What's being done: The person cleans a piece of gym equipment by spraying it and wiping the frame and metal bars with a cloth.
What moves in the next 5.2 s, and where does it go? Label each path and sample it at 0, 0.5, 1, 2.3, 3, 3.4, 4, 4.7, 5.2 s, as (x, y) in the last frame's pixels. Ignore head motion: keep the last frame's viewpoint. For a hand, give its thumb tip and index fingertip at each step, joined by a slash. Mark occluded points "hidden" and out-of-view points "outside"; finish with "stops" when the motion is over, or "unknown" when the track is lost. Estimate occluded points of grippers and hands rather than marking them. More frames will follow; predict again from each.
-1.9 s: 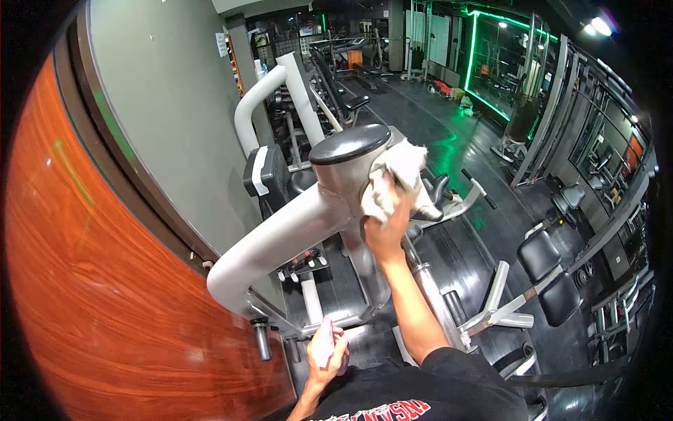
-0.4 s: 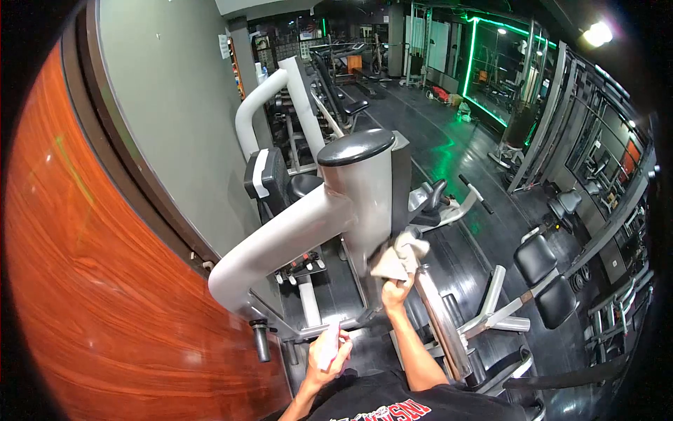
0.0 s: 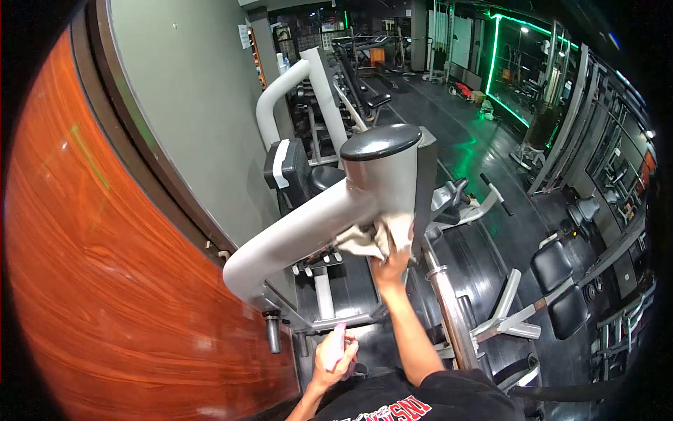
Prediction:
off-white cleaning cloth: (376, 237) (407, 235) (373, 280) (359, 270) (394, 260) (435, 191) (417, 253) (405, 255) (418, 163)
pink and white spray bottle: (336, 349) (340, 352) (336, 354) (312, 365) (334, 352) (341, 347) (347, 348) (341, 338) (348, 336)
left hand: (355, 341)/(351, 327) (357, 345)/(355, 338) (354, 347)/(351, 340) (325, 354)/(323, 348) (349, 343)/(346, 337) (358, 340)/(356, 333) (363, 340)/(362, 333) (356, 330)/(353, 322) (365, 328)/(362, 321)
right hand: (374, 247)/(379, 224) (389, 242)/(410, 224) (375, 285)/(377, 273) (363, 259)/(365, 245) (394, 268)/(398, 248) (419, 207)/(437, 179) (415, 263)/(427, 239) (398, 264)/(411, 238) (412, 178)/(431, 144)

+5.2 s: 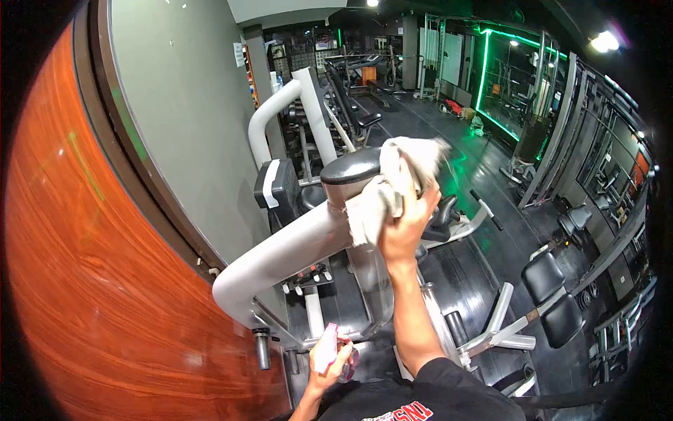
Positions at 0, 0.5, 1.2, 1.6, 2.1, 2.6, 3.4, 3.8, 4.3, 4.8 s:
off-white cleaning cloth: (395, 184) (395, 260) (406, 182) (388, 277) (393, 218) (392, 295) (399, 230) (389, 311) (408, 359) (399, 387)
pink and white spray bottle: (332, 352) (330, 351) (323, 359) (327, 355) (334, 358) (329, 362) (322, 368) (329, 366) (333, 370) (341, 384)
left hand: (349, 344)/(346, 338) (345, 343)/(343, 336) (340, 351)/(337, 344) (343, 347)/(341, 341) (351, 353)/(348, 346) (346, 354)/(344, 348) (342, 361)/(338, 354) (346, 362)/(342, 354) (352, 365)/(349, 361) (356, 381)/(353, 380)
right hand: (390, 199)/(407, 166) (393, 258)/(404, 241) (414, 199)/(418, 170) (387, 281)/(390, 261) (389, 237)/(399, 209) (393, 299)/(396, 286) (386, 237)/(399, 213) (394, 308)/(397, 298) (410, 352)/(409, 345) (414, 383)/(406, 375)

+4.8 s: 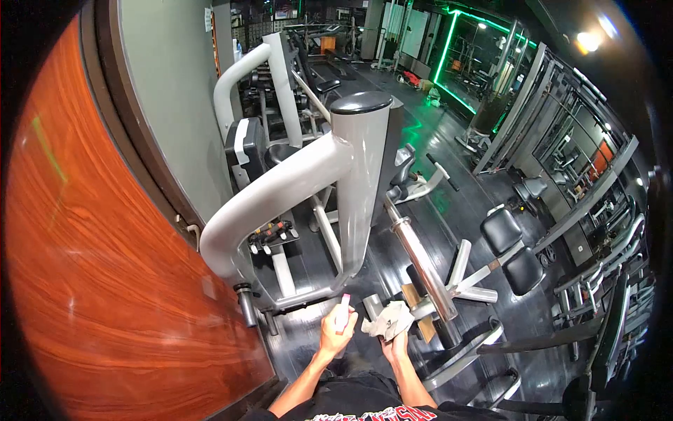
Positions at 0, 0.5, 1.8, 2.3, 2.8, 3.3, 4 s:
off-white cleaning cloth: (389, 320) (395, 309) (409, 173) (374, 225) (406, 141) (365, 241) (377, 205)
pink and white spray bottle: (342, 317) (352, 317) (317, 288) (314, 281) (314, 281) (305, 284) (299, 280)
left hand: (356, 311)/(352, 311) (367, 314)/(364, 310) (333, 283)/(331, 278) (329, 277)/(326, 271) (330, 276)/(328, 269) (318, 278)/(316, 271) (314, 274)/(312, 269)
right hand: (403, 314)/(394, 308) (406, 301)/(390, 295) (389, 191)/(403, 174) (364, 232)/(374, 217) (382, 163)/(396, 137) (363, 244)/(370, 234) (369, 212)/(377, 193)

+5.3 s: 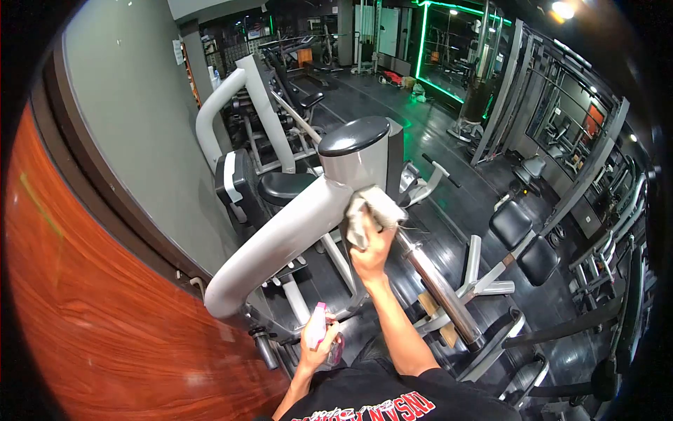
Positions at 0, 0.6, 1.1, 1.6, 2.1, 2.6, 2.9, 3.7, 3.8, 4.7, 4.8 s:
off-white cleaning cloth: (370, 214) (370, 239) (365, 279) (364, 247) (371, 238) (350, 271) (391, 191) (419, 176) (401, 139) (382, 190) (376, 217)
pink and white spray bottle: (322, 332) (304, 340) (303, 349) (308, 346) (311, 347) (305, 346) (312, 341) (329, 334) (331, 334) (320, 326) (318, 325)
left hand: (336, 322)/(333, 317) (319, 329)/(316, 324) (316, 336)/(313, 332) (322, 335)/(319, 330) (323, 335)/(321, 331) (317, 335)/(313, 330) (325, 331)/(322, 325) (346, 327)/(342, 320) (347, 328)/(344, 320) (335, 317)/(332, 311) (333, 316)/(330, 310)
right hand: (360, 237)/(365, 211) (351, 255)/(357, 236) (362, 285)/(367, 272) (356, 256)/(355, 243) (351, 255)/(356, 237) (353, 281)/(355, 263) (360, 208)/(374, 185) (393, 194)/(404, 175) (386, 168)/(393, 144) (361, 218)/(366, 191) (357, 233)/(364, 213)

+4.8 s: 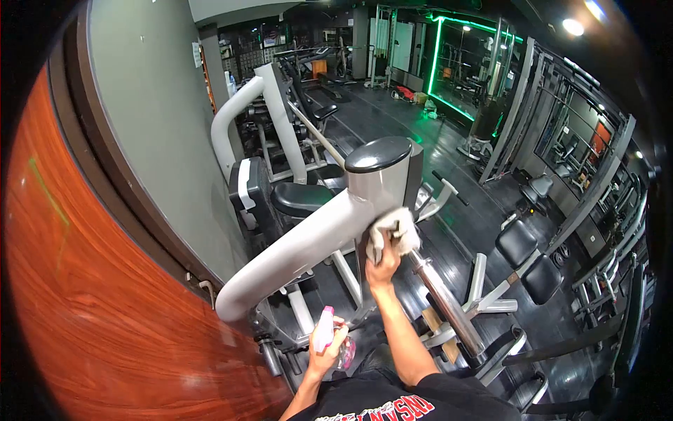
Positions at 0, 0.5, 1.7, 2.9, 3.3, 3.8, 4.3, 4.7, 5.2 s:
off-white cleaning cloth: (391, 233) (427, 232) (391, 270) (401, 252) (372, 261) (379, 276) (370, 281) (423, 237) (393, 272)
pink and white spray bottle: (330, 335) (340, 328) (332, 346) (341, 352) (337, 352) (339, 357) (336, 356) (335, 350) (333, 344)
left hand: (345, 326)/(342, 321) (355, 322)/(353, 316) (347, 338)/(344, 331) (357, 346)/(353, 339) (352, 343)/(348, 338) (355, 348)/(351, 342) (351, 347)/(347, 341) (350, 342)/(347, 335) (348, 338)/(345, 331)
right hand: (371, 247)/(380, 228) (407, 241)/(415, 226) (388, 267)/(391, 259) (385, 258)/(396, 247) (364, 268)/(362, 251) (367, 287)/(371, 264) (366, 290)/(366, 271) (402, 249)/(413, 230) (387, 281)/(391, 264)

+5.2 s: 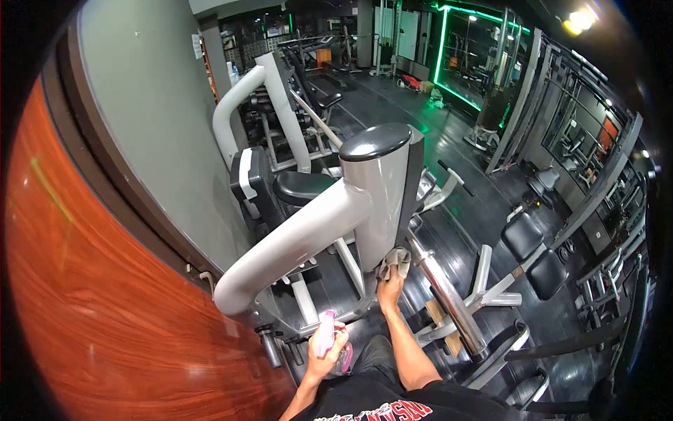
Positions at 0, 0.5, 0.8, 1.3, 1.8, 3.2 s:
off-white cleaning cloth: (394, 263) (398, 256) (392, 271) (397, 281) (380, 287) (413, 333)
pink and white spray bottle: (330, 338) (332, 340) (336, 345) (329, 346) (340, 338) (380, 376)
left hand: (346, 332)/(343, 325) (349, 335)/(345, 326) (353, 340)/(350, 330) (346, 340)/(342, 331) (357, 335)/(353, 327) (395, 369)/(389, 362)
right hand: (389, 273)/(393, 255) (388, 269)/(397, 251) (390, 275)/(397, 264) (390, 280)/(392, 274) (386, 279)/(385, 271) (419, 325)/(410, 322)

